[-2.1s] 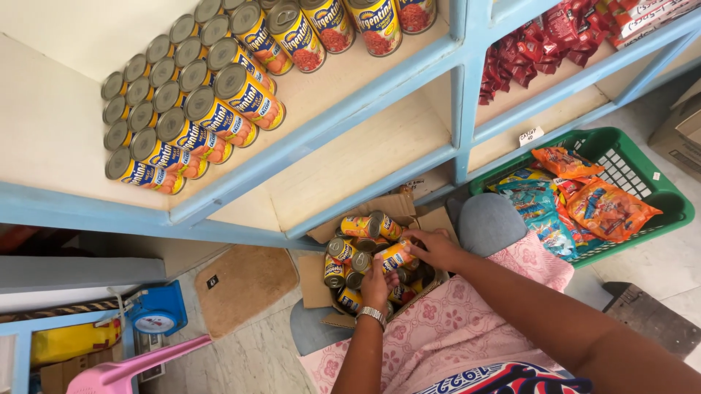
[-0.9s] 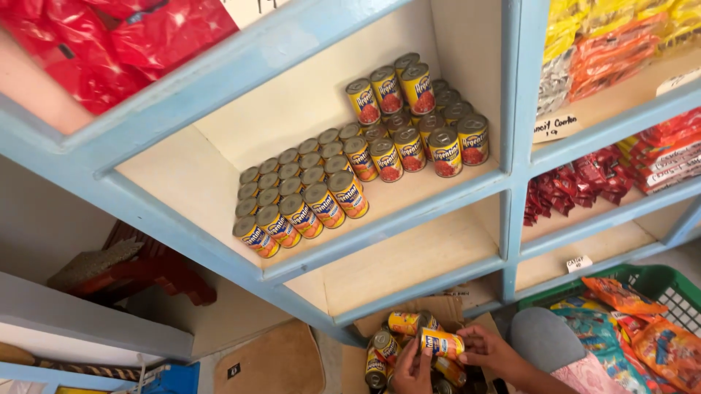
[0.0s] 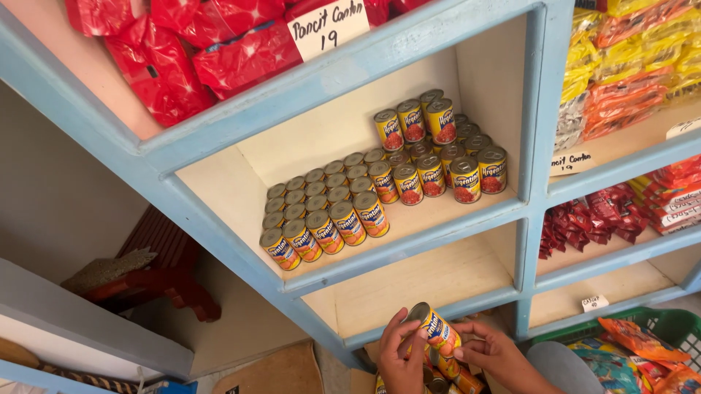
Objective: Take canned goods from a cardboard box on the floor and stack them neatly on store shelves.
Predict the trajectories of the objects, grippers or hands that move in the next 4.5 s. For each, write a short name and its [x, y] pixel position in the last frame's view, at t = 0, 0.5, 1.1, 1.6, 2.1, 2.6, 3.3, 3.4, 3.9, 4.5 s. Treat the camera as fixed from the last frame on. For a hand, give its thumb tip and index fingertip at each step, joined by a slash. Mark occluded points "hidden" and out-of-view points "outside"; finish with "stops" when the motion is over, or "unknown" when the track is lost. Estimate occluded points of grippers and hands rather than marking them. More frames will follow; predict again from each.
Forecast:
yellow Argentina meat loaf can: [435, 331] [430, 271] [416, 210] [405, 210] [404, 210] [402, 206] [399, 203] [399, 203] [380, 190] [380, 190]
left hand: [422, 331]/[418, 322] [420, 277]/[415, 267] [406, 214]/[403, 208] [403, 208]/[401, 203] [401, 208]/[398, 203] [397, 203]/[397, 203] [390, 197]/[393, 199] [391, 197]/[392, 198] [399, 263]/[406, 252] [387, 361]/[385, 346]
right hand: [458, 352]/[451, 330] [444, 297]/[441, 270] [425, 234]/[427, 208] [417, 225]/[420, 209] [416, 226]/[420, 211] [421, 229]/[417, 219] [416, 233]/[410, 216] [415, 233]/[409, 215] [412, 224]/[404, 209] [420, 291]/[408, 268]

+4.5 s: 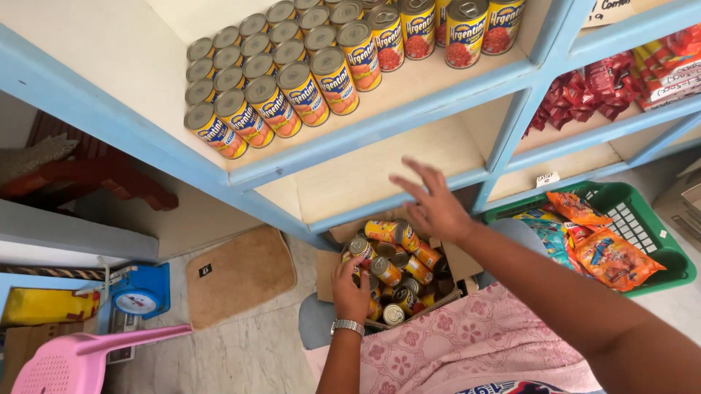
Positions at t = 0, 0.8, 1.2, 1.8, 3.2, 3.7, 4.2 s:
yellow Argentina meat loaf can: [382, 231] [388, 235] [400, 239] [407, 254] [409, 297] [410, 284] [415, 274]
left hand: [365, 272]/[363, 258] [374, 238]/[366, 228] [385, 246]/[377, 247] [397, 260]/[388, 253] [412, 301]/[405, 300] unknown
right hand: [407, 204]/[395, 178] [408, 268]/[406, 234] [419, 254]/[414, 247] [424, 257]/[422, 259] [419, 293]/[421, 300] [425, 290]/[423, 286] [433, 281]/[428, 276]

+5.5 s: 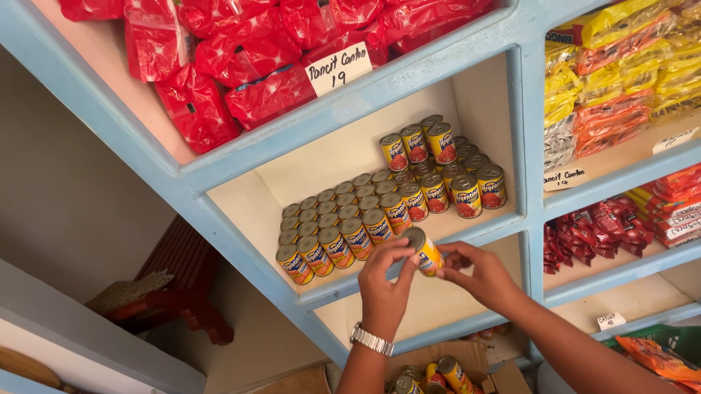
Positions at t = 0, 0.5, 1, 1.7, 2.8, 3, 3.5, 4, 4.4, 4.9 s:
yellow Argentina meat loaf can: [423, 252] [411, 225] [407, 230] [404, 228] [392, 221] stops
yellow Argentina corned beef can: hidden hidden hidden hidden hidden hidden hidden outside outside [452, 389]
left hand: [415, 258]/[409, 251] [406, 228]/[403, 224] [404, 231]/[402, 226] [405, 229]/[400, 225] [396, 280]/[383, 267] [395, 357]/[393, 348] outside outside outside outside/[438, 377]
right hand: [438, 273]/[438, 250] [423, 244]/[422, 221] [421, 246]/[422, 234] [413, 246]/[419, 234] [416, 262]/[415, 227] [427, 306]/[421, 268] outside outside outside outside/[455, 378]

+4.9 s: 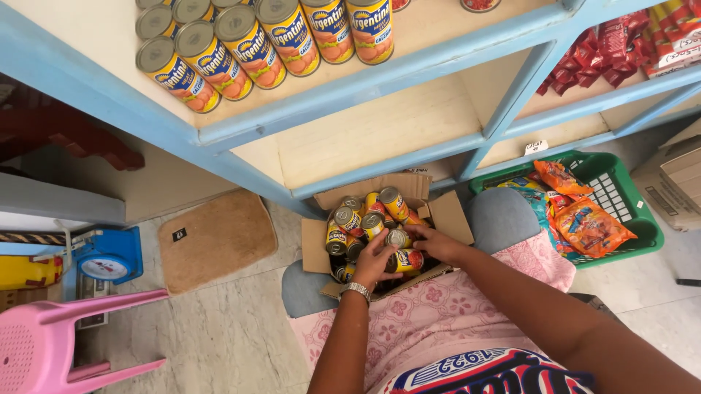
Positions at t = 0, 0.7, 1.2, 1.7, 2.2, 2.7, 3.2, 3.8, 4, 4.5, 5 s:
yellow Argentina corned beef can: [400, 240] [395, 241] [395, 237] [400, 244] [401, 251] [408, 245] [421, 211] [448, 113] [453, 79] [434, 46] [413, 58]
left hand: [396, 247]/[388, 230] [384, 241]/[380, 233] [386, 243]/[379, 238] [387, 247]/[384, 243] [398, 257]/[393, 253] [408, 254]/[403, 251] [423, 225]/[421, 219] [478, 125]/[468, 117] [493, 83]/[480, 76] [470, 42]/[459, 34] [447, 47]/[438, 43]
right hand: [414, 247]/[402, 228] [415, 240]/[407, 232] [414, 230]/[411, 232] [413, 239]/[416, 242] [414, 252]/[413, 246] [425, 249]/[423, 240] [441, 224]/[438, 212] [477, 140]/[478, 127] [473, 118]/[484, 91] [453, 83]/[478, 47] [444, 77]/[453, 69]

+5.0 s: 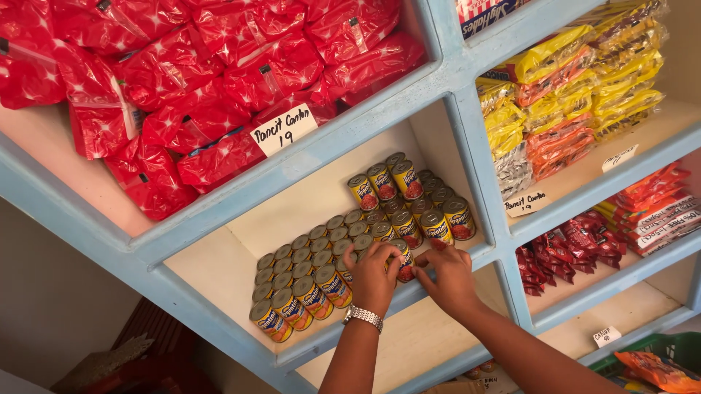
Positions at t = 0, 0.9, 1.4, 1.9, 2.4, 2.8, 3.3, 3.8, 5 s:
yellow Argentina corned beef can: [400, 260] [396, 256] [383, 242] stops
left hand: [403, 257]/[398, 257] [395, 254]/[391, 253] [417, 309]/[419, 294] outside outside outside outside outside outside
right hand: [416, 271]/[420, 265] [418, 274]/[411, 261] [422, 281]/[419, 258] [423, 303]/[418, 267] outside outside outside outside outside

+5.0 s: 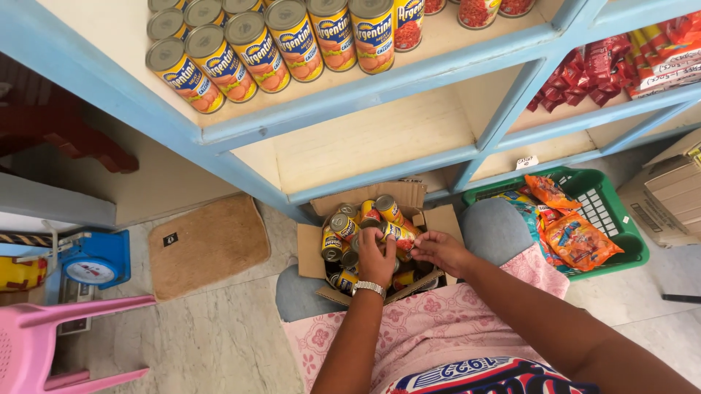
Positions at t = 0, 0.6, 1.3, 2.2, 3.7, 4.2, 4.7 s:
yellow Argentina corned beef can: [400, 238] [401, 238] [409, 250] [440, 213] [486, 48] [482, 51] [484, 44]
left hand: [392, 235]/[381, 234] [401, 243]/[394, 241] [410, 257]/[403, 252] [445, 228]/[442, 222] [495, 52]/[493, 41] [482, 55]/[482, 45] [476, 46]/[479, 31]
right hand: [419, 239]/[417, 241] [415, 243]/[416, 238] [419, 258]/[413, 243] [444, 230]/[443, 207] [478, 89]/[502, 53] [484, 82]/[498, 73] [486, 84]/[493, 64]

